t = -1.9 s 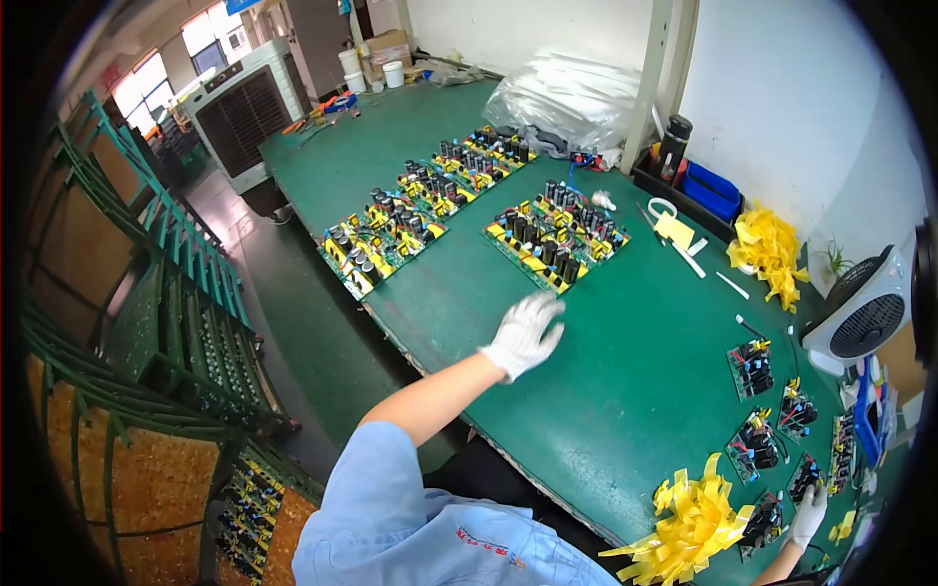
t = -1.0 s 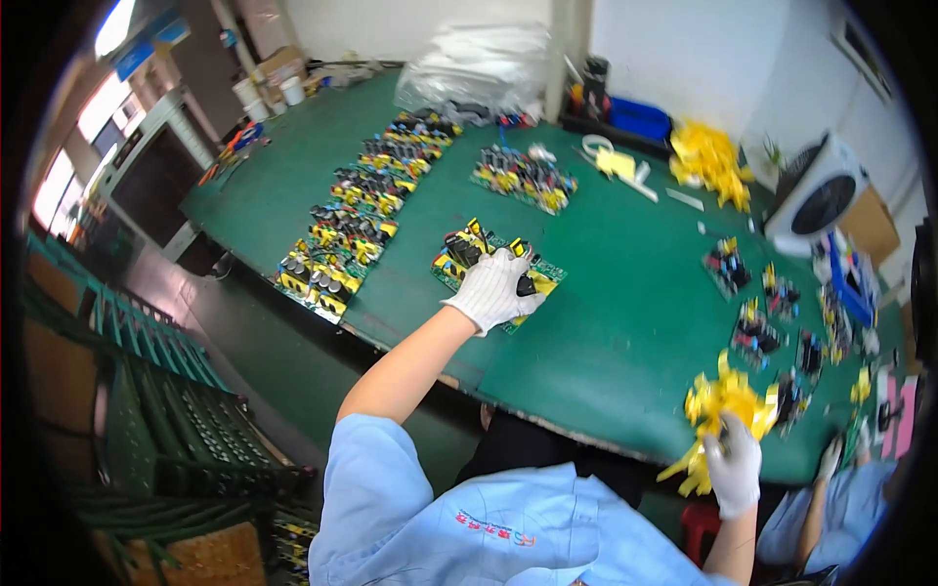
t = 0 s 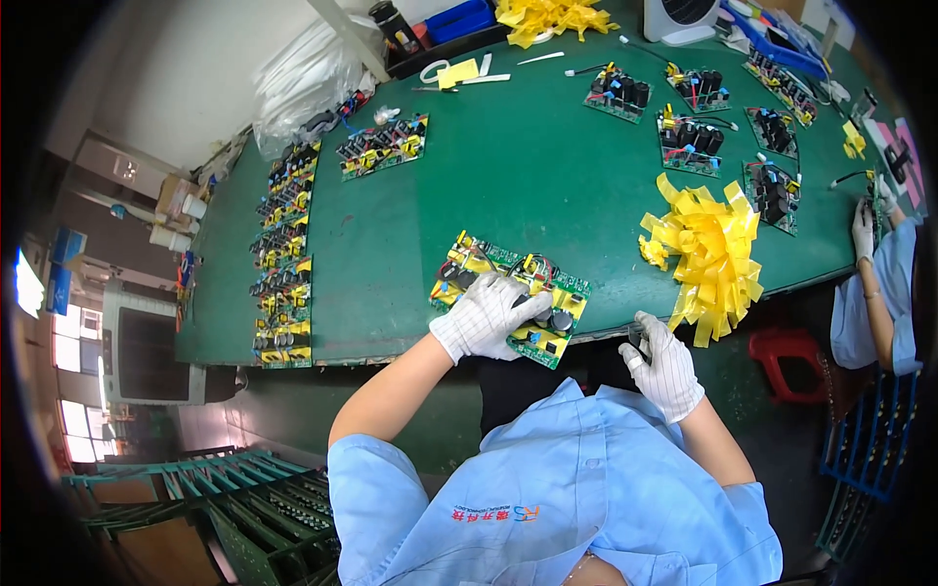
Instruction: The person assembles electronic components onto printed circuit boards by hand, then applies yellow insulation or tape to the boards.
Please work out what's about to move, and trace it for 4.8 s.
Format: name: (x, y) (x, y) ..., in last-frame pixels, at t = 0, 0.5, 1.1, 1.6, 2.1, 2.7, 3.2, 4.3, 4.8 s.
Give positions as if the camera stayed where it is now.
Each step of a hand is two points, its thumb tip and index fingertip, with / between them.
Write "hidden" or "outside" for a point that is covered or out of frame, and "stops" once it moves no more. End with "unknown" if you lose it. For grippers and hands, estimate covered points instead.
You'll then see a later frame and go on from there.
white utility knife: (638, 337) (599, 327) (543, 336) (540, 337) (540, 332) (536, 319) (531, 306) (510, 254) (509, 254)
left hand: (516, 348)/(550, 294) (438, 250)/(474, 241) (436, 269)/(462, 254) (444, 270)/(473, 254) (440, 270)/(465, 254) (437, 270)/(483, 253) (440, 269)/(481, 253) (440, 269)/(493, 250) unknown
right hand: (624, 352)/(641, 317) (597, 336)/(604, 307) (554, 346)/(547, 333) (550, 346)/(546, 335) (549, 341)/(542, 323) (547, 303)/(534, 284) (542, 314)/(538, 306) (517, 260)/(508, 240) (515, 261)/(510, 236)

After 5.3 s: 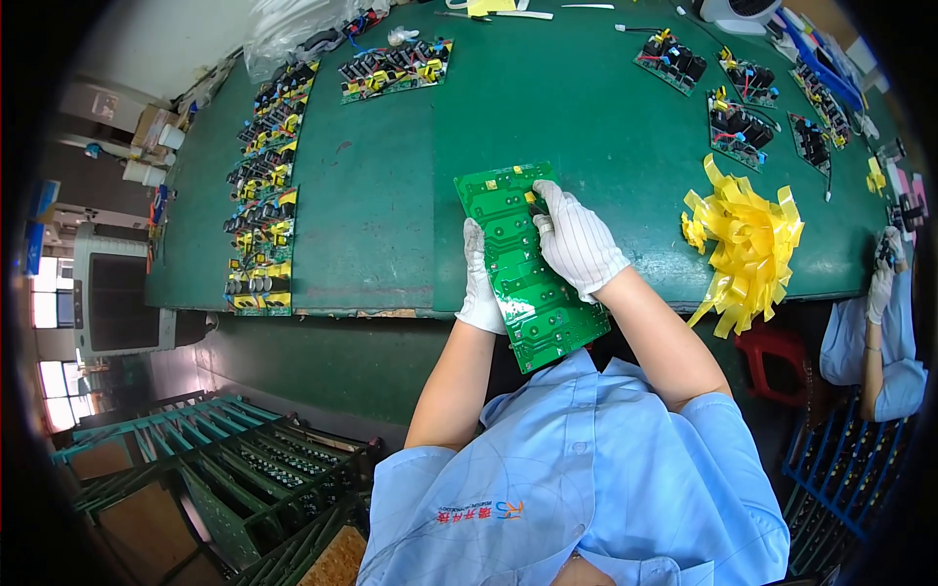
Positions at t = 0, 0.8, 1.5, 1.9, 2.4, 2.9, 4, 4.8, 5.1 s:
white utility knife: (539, 207) hidden hidden hidden (509, 190) hidden hidden hidden hidden
right hand: (544, 216)/(540, 187) (537, 166)/(528, 151) (536, 181)/(533, 170) (528, 165)/(517, 149) (517, 197)/(512, 175) (513, 197)/(502, 181) (510, 196)/(496, 175) (657, 210)/(648, 190) (687, 249)/(684, 233)

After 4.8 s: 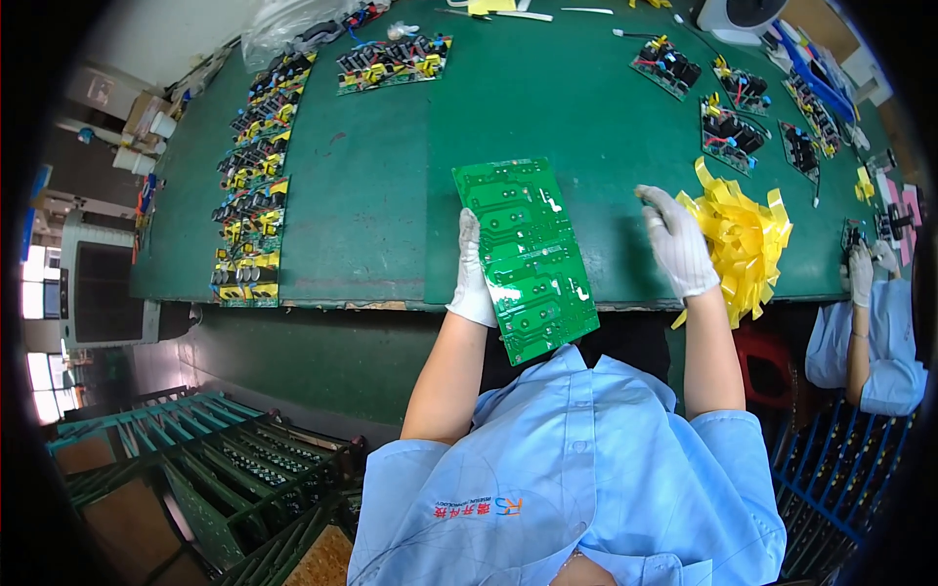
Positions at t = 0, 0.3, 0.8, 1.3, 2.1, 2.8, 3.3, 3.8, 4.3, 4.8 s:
green double circuit board panel: (526, 259) (528, 257) (523, 258) (521, 258) (524, 250) (546, 246) (549, 245) (525, 258) stops
white utility knife: hidden hidden hidden hidden (657, 273) (612, 283) (613, 282) (600, 321) stops
left hand: (458, 207)/(513, 199) (461, 204)/(511, 198) (454, 207)/(496, 194) (461, 215)/(490, 196) (541, 298)/(587, 247) (534, 271)/(531, 233) (557, 259)/(552, 214) (581, 331)/(592, 294) (574, 324)/(593, 294) (577, 319)/(591, 298)
right hand: (649, 209)/(641, 190) (677, 249)/(674, 233) (671, 250)/(669, 238) (673, 259)/(673, 250) (652, 273)/(663, 251) (618, 293)/(615, 279) (621, 293)/(619, 279) (609, 336)/(608, 323) stops

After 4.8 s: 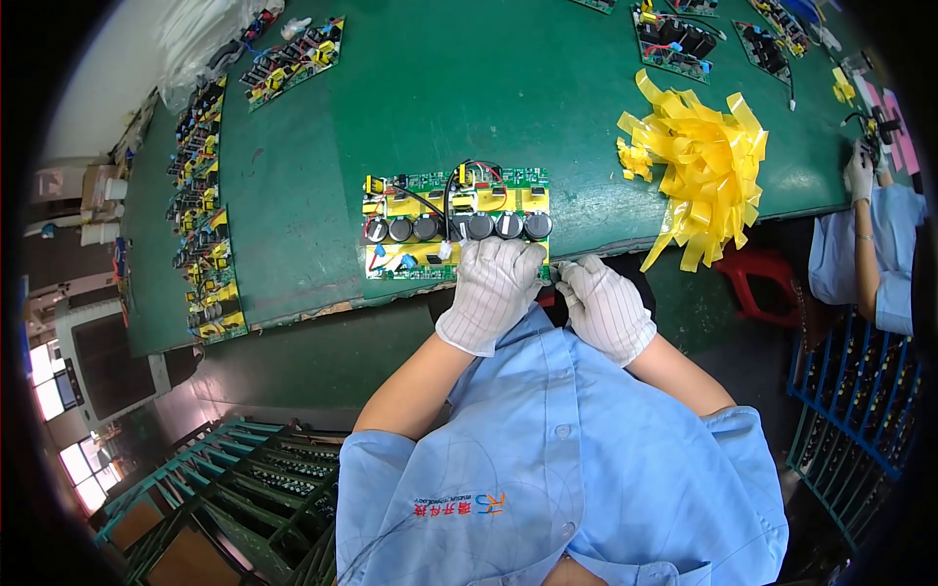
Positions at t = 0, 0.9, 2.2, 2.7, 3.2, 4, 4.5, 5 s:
right hand: (568, 289)/(567, 277) (565, 292)/(562, 278) (556, 289)/(559, 276) (567, 276)/(572, 265) (558, 285)/(561, 275) (569, 272)/(566, 258) (572, 273)/(554, 251) (567, 259)/(551, 249)

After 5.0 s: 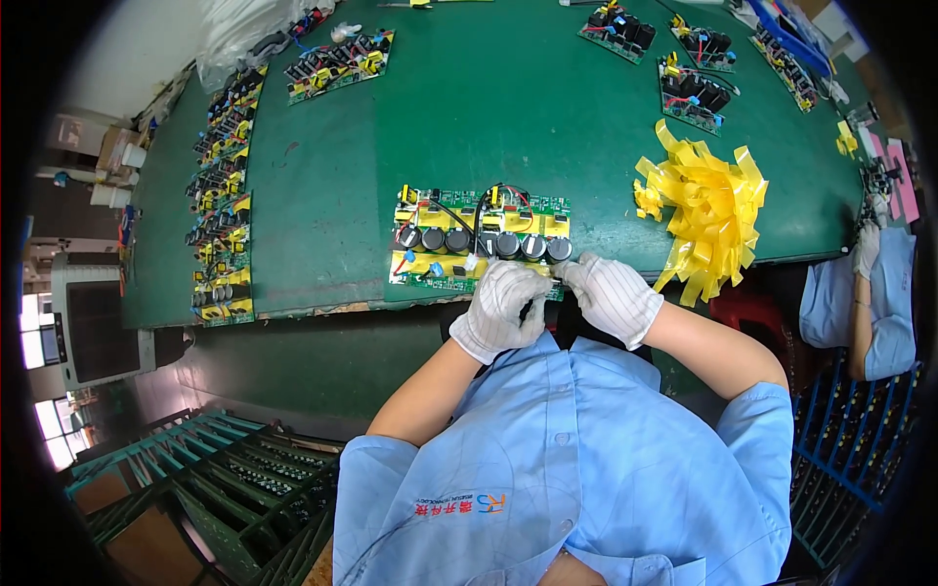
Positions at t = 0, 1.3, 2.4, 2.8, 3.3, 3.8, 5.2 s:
green double circuit board panel: (481, 242) (470, 241) (482, 234) (484, 235) (482, 238) (485, 240) (466, 204)
long yellow tape strip: (457, 265) (509, 264) (489, 232) (451, 261) (604, 132) hidden hidden
left hand: (536, 295)/(547, 284) (484, 257)/(481, 254) (494, 278)/(473, 251) (489, 281)/(479, 260) (503, 307)/(483, 272) (477, 296)/(472, 228) (468, 229)/(455, 187)
right hand: (579, 285)/(565, 274) (556, 259)/(536, 248) (542, 207)/(520, 198) (551, 227)/(528, 215) (737, 108)/(714, 78) (735, 293)/(737, 262) (530, 162)/(537, 113)

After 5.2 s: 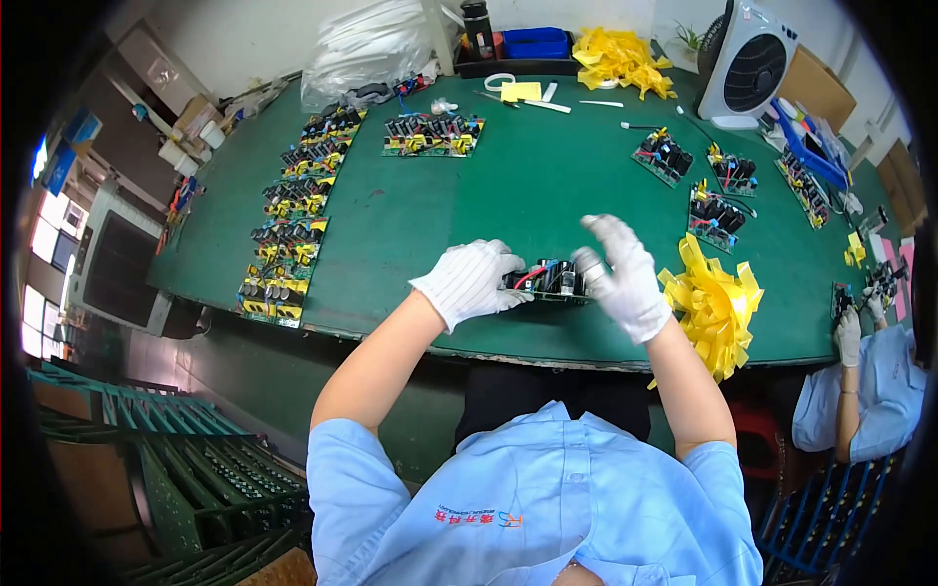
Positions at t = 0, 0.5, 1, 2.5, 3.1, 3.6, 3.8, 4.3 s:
green double circuit board panel: (520, 281) (511, 269) (513, 253) (515, 212) hidden hidden hidden hidden
small circuit board with capacitors: hidden hidden hidden hidden (477, 201) (468, 225) stops
small circuit board with capacitors: hidden hidden hidden hidden (552, 284) (550, 294) (542, 325) (533, 339)
white utility knife: hidden hidden hidden hidden (634, 286) (611, 267) (605, 274) (597, 345)
left hand: (518, 301)/(514, 266) (503, 268)/(507, 230) (500, 239)/(491, 209) (508, 187)/(487, 177) (505, 229)/(498, 184) (571, 315)/(565, 292) (563, 342)/(553, 324) (572, 321)/(564, 310)
right hand: (578, 256)/(589, 220) (530, 267)/(526, 251) (514, 236)/(526, 230) (517, 184)/(530, 191) (492, 333)/(503, 305) (623, 282)/(626, 277) (617, 288)/(615, 284) (605, 356)/(606, 344)

